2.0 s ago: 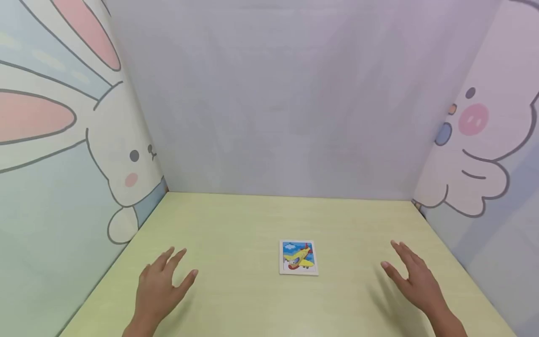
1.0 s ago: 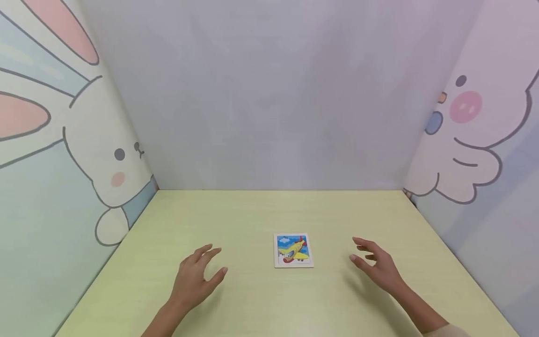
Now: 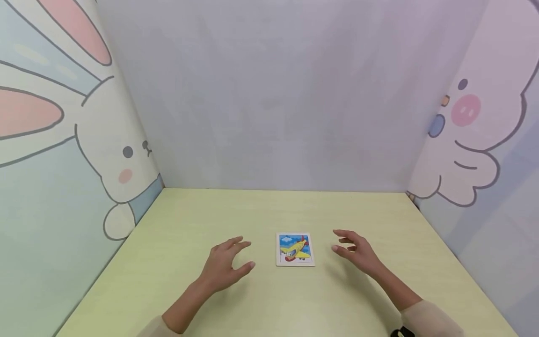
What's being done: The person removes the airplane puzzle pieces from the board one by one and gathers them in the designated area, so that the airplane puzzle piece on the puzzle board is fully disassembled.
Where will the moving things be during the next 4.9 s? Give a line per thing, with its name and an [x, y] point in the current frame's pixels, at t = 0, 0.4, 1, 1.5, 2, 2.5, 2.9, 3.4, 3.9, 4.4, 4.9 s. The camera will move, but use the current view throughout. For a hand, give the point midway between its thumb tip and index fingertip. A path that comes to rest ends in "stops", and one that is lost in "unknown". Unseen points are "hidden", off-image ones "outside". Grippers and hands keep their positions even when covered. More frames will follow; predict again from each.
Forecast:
left hand: [251, 257] [262, 262] [275, 262] [283, 261] [293, 266] [293, 270] stops
right hand: [337, 242] [325, 241] [314, 241] [307, 236] [297, 231] [290, 235] [286, 238] stops

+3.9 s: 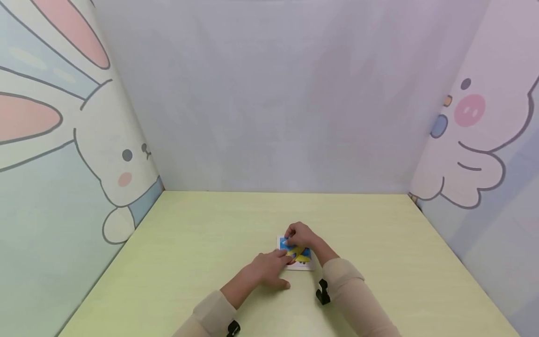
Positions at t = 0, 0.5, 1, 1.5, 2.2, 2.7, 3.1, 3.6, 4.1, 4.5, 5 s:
blue puzzle corner piece with white cloud: [285, 242] [285, 241] [285, 240] [286, 238] [286, 232] [295, 235] [306, 237] [317, 239] [322, 234] stops
right hand: [286, 244] [287, 243] [287, 243] [289, 237] [289, 231] [297, 235] [307, 239] [319, 238] [326, 233] stops

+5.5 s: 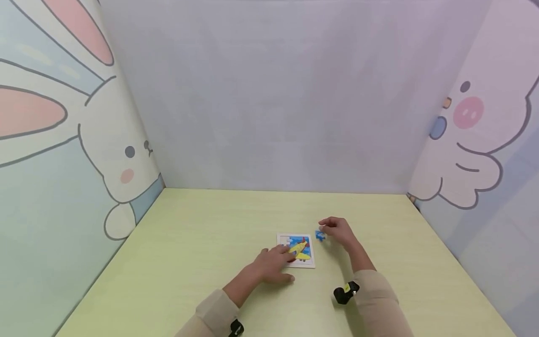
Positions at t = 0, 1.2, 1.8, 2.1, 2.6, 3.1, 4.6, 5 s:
right hand: [322, 228] [297, 234] [296, 242] [295, 242] [296, 241] [296, 241] [295, 236] [296, 236]

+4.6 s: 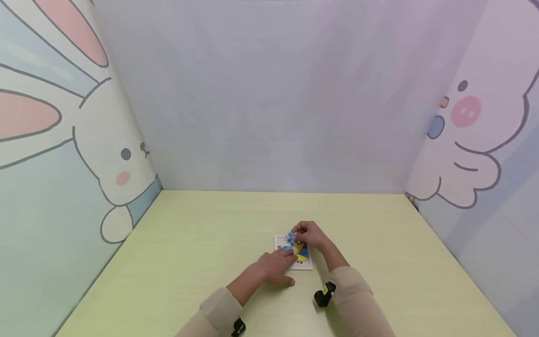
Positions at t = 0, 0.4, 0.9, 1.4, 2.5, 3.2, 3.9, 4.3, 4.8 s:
blue sky puzzle edge piece: [291, 237] [292, 236] [300, 236] [312, 236] [335, 232] [337, 235] stops
left hand: [296, 274] [297, 276] [302, 275] [309, 274] stops
right hand: [293, 238] [295, 238] [304, 238] [316, 238] [340, 232] [343, 236] [342, 236] [344, 230] [338, 231]

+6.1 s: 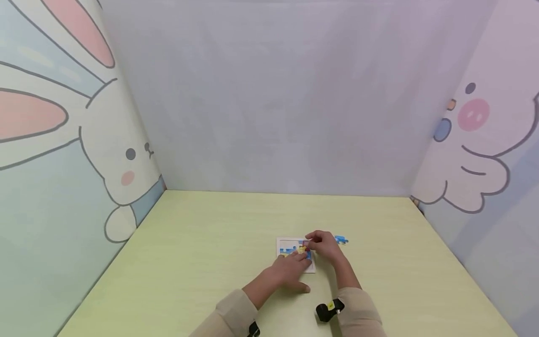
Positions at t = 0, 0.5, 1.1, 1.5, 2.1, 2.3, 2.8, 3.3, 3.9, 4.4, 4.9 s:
puzzle corner piece with red and yellow airplane tail: [304, 245] [304, 245] [304, 245] [305, 245] [305, 246] [304, 246] [304, 245] [306, 241] [309, 243] [321, 242] [335, 240]
right hand: [306, 244] [306, 247] [307, 248] [308, 247] [308, 249] [308, 247] [309, 244] [307, 239] [310, 240] [324, 241] [339, 239]

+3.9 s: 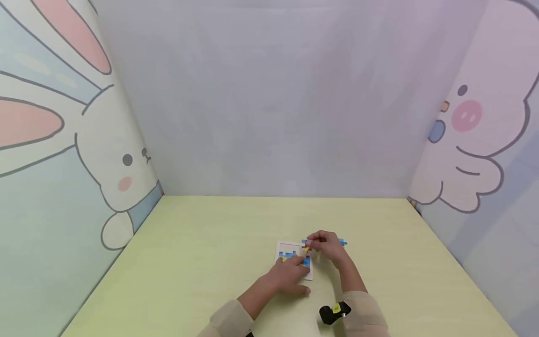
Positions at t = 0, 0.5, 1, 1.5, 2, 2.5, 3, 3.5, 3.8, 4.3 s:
puzzle corner piece with red and yellow airplane tail: [307, 245] [319, 245] [333, 243] [347, 242] [357, 240] [360, 242] [360, 241] [360, 242] [361, 242] hidden
left hand: [311, 285] [301, 285] [289, 285] [287, 288] [285, 287] [284, 288] [284, 288] [285, 288] [284, 285] [282, 284]
right hand: [309, 243] [322, 244] [338, 241] [350, 240] [362, 239] [365, 242] [364, 241] [366, 241] [368, 238] [355, 236]

